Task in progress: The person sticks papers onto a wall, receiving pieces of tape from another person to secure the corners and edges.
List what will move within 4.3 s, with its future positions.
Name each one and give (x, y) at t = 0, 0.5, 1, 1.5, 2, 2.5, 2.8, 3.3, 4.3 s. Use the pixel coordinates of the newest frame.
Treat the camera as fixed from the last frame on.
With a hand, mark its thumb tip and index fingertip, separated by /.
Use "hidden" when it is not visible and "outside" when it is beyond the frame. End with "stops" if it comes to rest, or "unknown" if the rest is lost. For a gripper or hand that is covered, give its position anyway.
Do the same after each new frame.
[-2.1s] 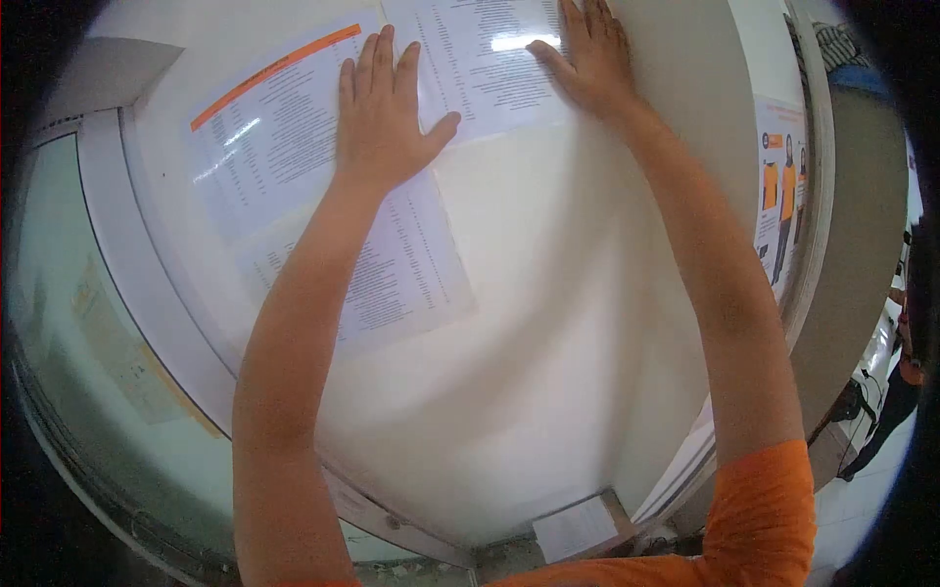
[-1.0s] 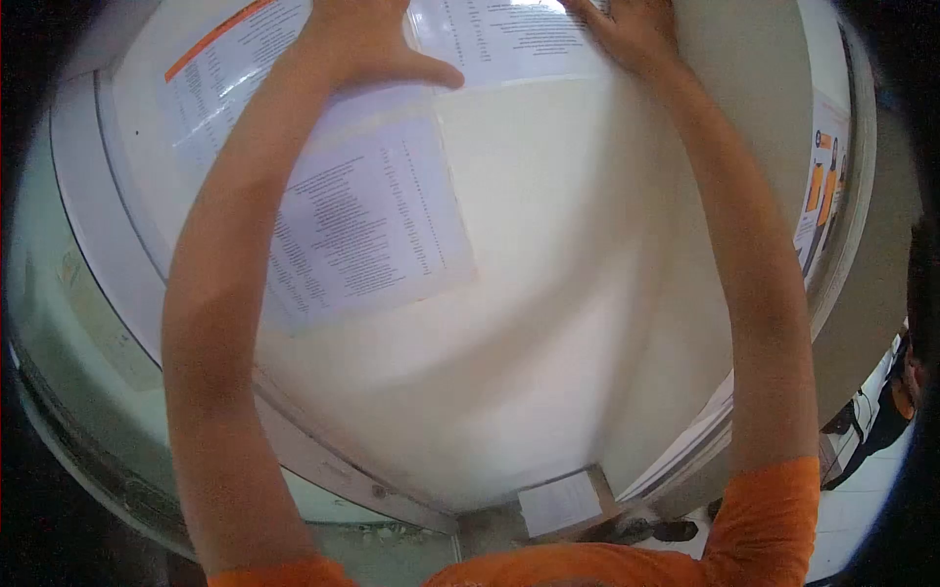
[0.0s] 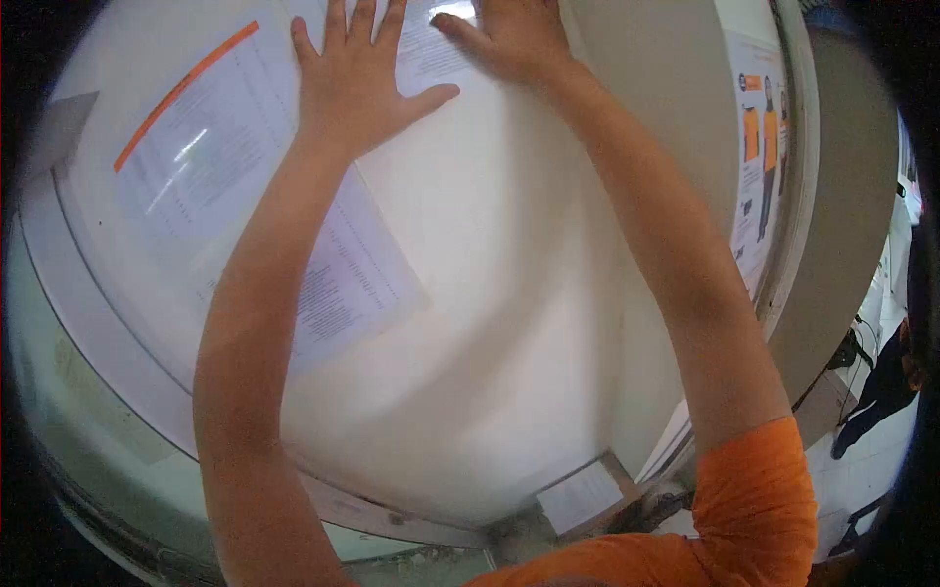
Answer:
laminated printed sheet: (426, 44) (440, 11) (440, 21) (542, 14) (459, 28) (406, 35) (404, 32) (407, 51) (413, 30)
left hand: (448, 78)/outside (358, 45)/outside (318, 53)/(310, 19) (226, 48)/(236, 14) (381, 83)/(354, 15) (389, 76)/(358, 6) (398, 83)/(358, 3) (359, 106)/(338, 12) (411, 74)/outside
right hand: (452, 14)/outside (534, 105)/(526, 100) (522, 69)/(513, 71) outside outside (433, 58)/outside (436, 50)/outside unknown

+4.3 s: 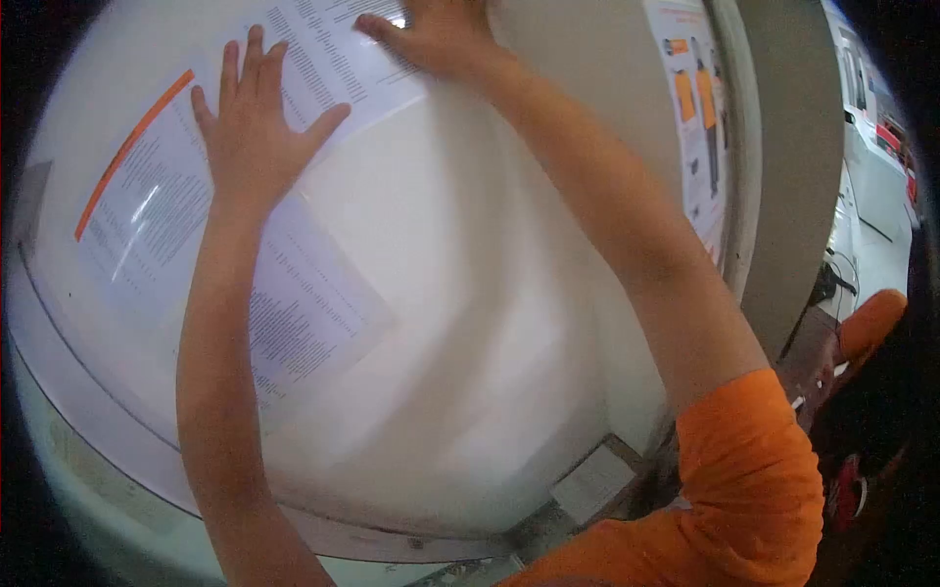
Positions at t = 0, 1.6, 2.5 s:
laminated printed sheet: (331, 59) hidden (362, 68)
right hand: (359, 30)/outside (755, 481)/(754, 477) (767, 426)/(770, 421)

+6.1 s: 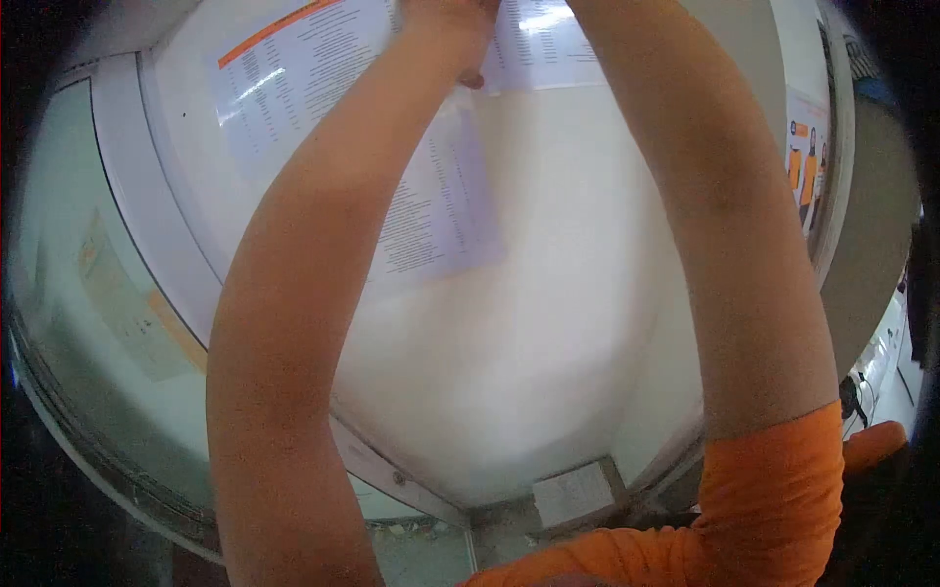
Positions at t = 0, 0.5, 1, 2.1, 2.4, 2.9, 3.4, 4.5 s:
laminated printed sheet: hidden (554, 22) (606, 43) (671, 51) (650, 51) (638, 48) (742, 153) (742, 153)
piece of clear tape: hidden hidden (815, 518) (804, 538) (788, 537) (750, 505) (726, 485) (698, 489)

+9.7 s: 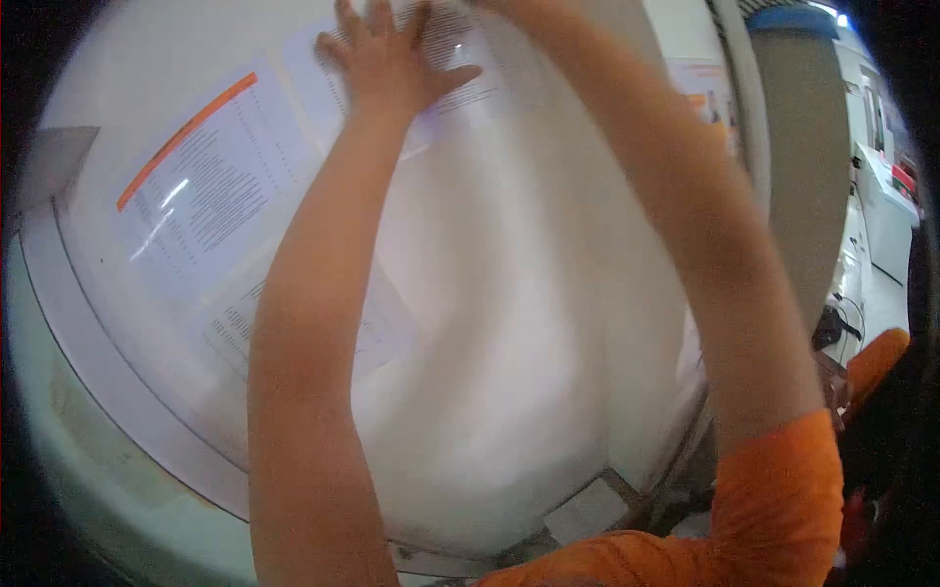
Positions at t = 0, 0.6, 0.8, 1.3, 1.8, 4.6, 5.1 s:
laminated printed sheet: hidden (446, 43) (463, 41) (512, 37) (407, 61) hidden hidden
piece of clear tape: hidden hidden hidden (834, 407) (795, 483) hidden hidden

